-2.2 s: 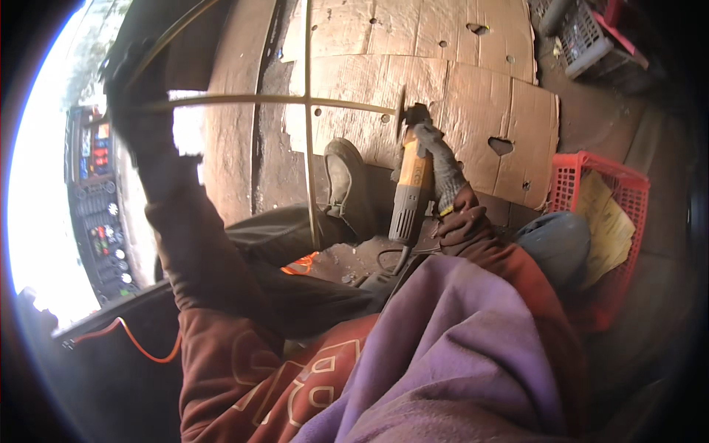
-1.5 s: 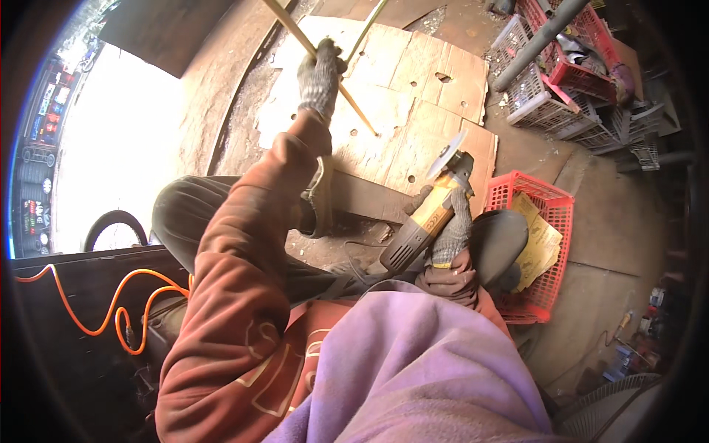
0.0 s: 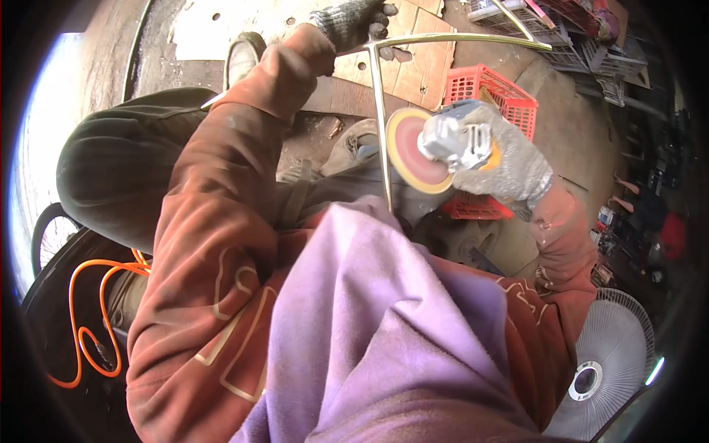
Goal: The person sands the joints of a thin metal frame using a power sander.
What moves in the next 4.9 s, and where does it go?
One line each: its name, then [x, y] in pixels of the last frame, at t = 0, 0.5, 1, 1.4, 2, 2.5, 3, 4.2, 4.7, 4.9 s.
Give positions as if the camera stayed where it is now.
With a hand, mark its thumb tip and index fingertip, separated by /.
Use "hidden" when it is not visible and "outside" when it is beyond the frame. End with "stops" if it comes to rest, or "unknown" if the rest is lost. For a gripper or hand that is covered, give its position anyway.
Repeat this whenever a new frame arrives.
yellow angle grinder: [454, 146] [429, 105] [424, 103] [418, 105] [402, 119] [399, 129] [394, 142] [402, 111] [494, 123] [511, 157]
thin gold metal tube frame: [373, 47] [365, 45] [370, 49] [370, 50] [377, 55] [379, 57] [386, 62] [389, 63] [376, 22] outside
left hand: outside/[389, 8] outside/[377, 0] outside/[381, 8] outside/[387, 11] [391, 6]/[393, 21] [394, 17]/[397, 26] [401, 41]/[399, 36] [404, 34]/[405, 37] outside outside
right hand: [459, 175]/[463, 128] [428, 139]/[437, 107] [428, 137]/[439, 105] [428, 142]/[439, 99] [420, 149]/[427, 101] [423, 153]/[424, 102] [421, 163]/[421, 111] [421, 139]/[426, 92] [478, 134]/[486, 91] [540, 139]/[518, 114]

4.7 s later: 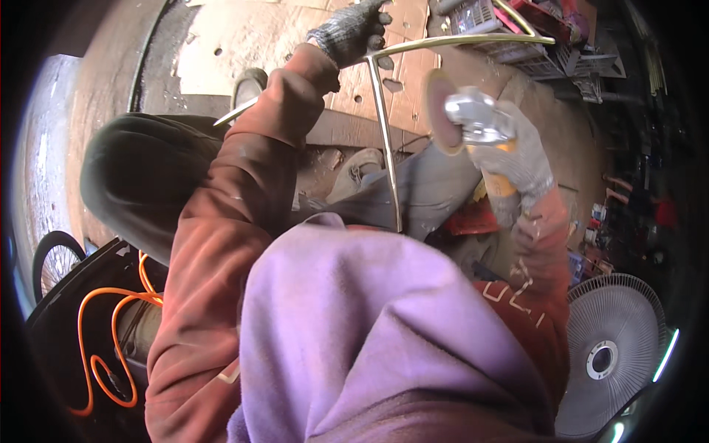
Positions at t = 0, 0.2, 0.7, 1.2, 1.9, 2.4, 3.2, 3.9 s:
yellow angle grinder: [485, 138] [504, 167] hidden hidden hidden hidden [486, 168] [477, 158]
thin gold metal tube frame: [371, 55] [364, 14] [344, 34] [328, 47] [330, 18] [333, 20] [360, 28] [405, 73]
left hand: outside/[379, 12] outside outside outside outside outside outside outside/[457, 11]
right hand: [473, 150]/[476, 111] [527, 147]/[506, 128] unknown

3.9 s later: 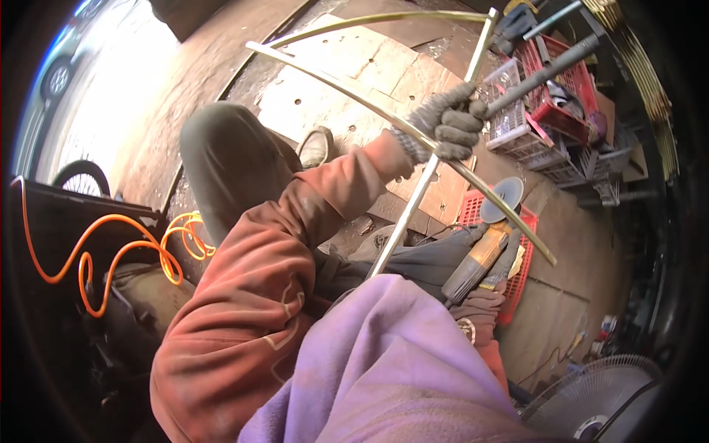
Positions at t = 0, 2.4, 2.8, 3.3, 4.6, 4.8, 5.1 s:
yellow angle grinder: [487, 246] [478, 188] [474, 185] [469, 182] [470, 189] [471, 180] [441, 169]
thin gold metal tube frame: [436, 153] [305, 93] [331, 37] [344, 36] [358, 54] [348, 48] [358, 51]
left hand: [470, 85]/[476, 110] [334, 83]/[337, 79] [395, 0]/outside outside [410, 24]/[403, 26] [400, 34]/[389, 34] [387, 49]/[387, 46]
right hand: [521, 221]/[499, 216] [515, 175]/[496, 173] [509, 174]/[492, 172] [500, 171]/[488, 166] [494, 168]/[483, 168] [498, 164]/[477, 161] [473, 159]/[457, 149]

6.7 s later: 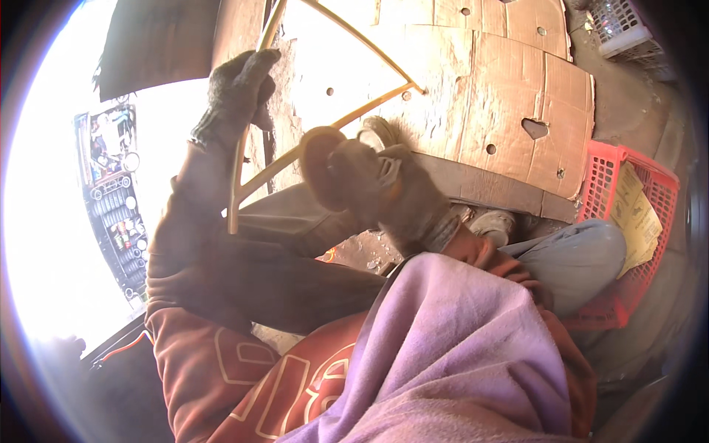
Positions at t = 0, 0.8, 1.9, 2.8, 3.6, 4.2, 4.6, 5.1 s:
yellow angle grinder: [360, 177] [402, 166] [443, 160] [428, 156] [409, 155] [442, 146] [393, 147] [390, 145]
thin gold metal tube frame: [305, 83] [304, 99] [333, 80] [314, 71] [356, 51] [365, 51] [322, 37] [308, 45]
left hand: [277, 51]/[280, 64] [298, 73]/[296, 70] [310, 77]/[318, 70] [262, 54]/[271, 65] [313, 48]/[315, 43] [314, 70]/[319, 61] [281, 26]/[282, 39] [271, 37]/[265, 58]
right hand: [364, 198]/[377, 163] [381, 163]/[397, 147] [409, 135]/[423, 127] [404, 140]/[414, 134] [396, 145]/[409, 128] [425, 120]/[430, 119] [388, 130]/[398, 118] [389, 138]/[393, 123]

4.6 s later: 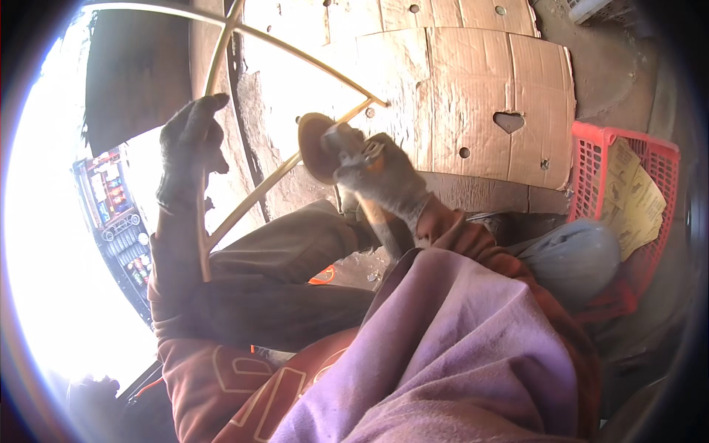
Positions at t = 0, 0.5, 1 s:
yellow angle grinder: [357, 177] [353, 175] [383, 165]
left hand: [215, 94]/[226, 99] [214, 100]/[221, 115] [213, 101]/[222, 106]
right hand: [346, 163]/[359, 145] [349, 170]/[356, 150] [373, 151]/[383, 143]

